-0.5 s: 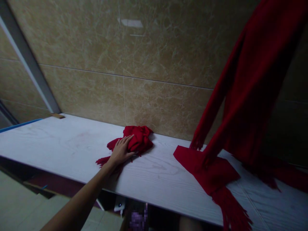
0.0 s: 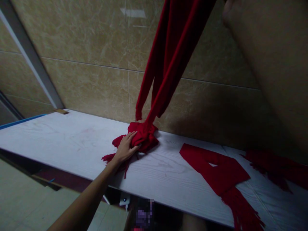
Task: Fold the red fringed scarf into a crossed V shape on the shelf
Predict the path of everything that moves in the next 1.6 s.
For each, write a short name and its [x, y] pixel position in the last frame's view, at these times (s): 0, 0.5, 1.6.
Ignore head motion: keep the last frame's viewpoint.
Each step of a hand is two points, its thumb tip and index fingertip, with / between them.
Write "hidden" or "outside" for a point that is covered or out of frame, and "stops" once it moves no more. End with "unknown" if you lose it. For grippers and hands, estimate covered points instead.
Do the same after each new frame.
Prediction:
left hand: [139, 144]/[137, 132] [139, 144]/[135, 144] [131, 140]/[131, 137]

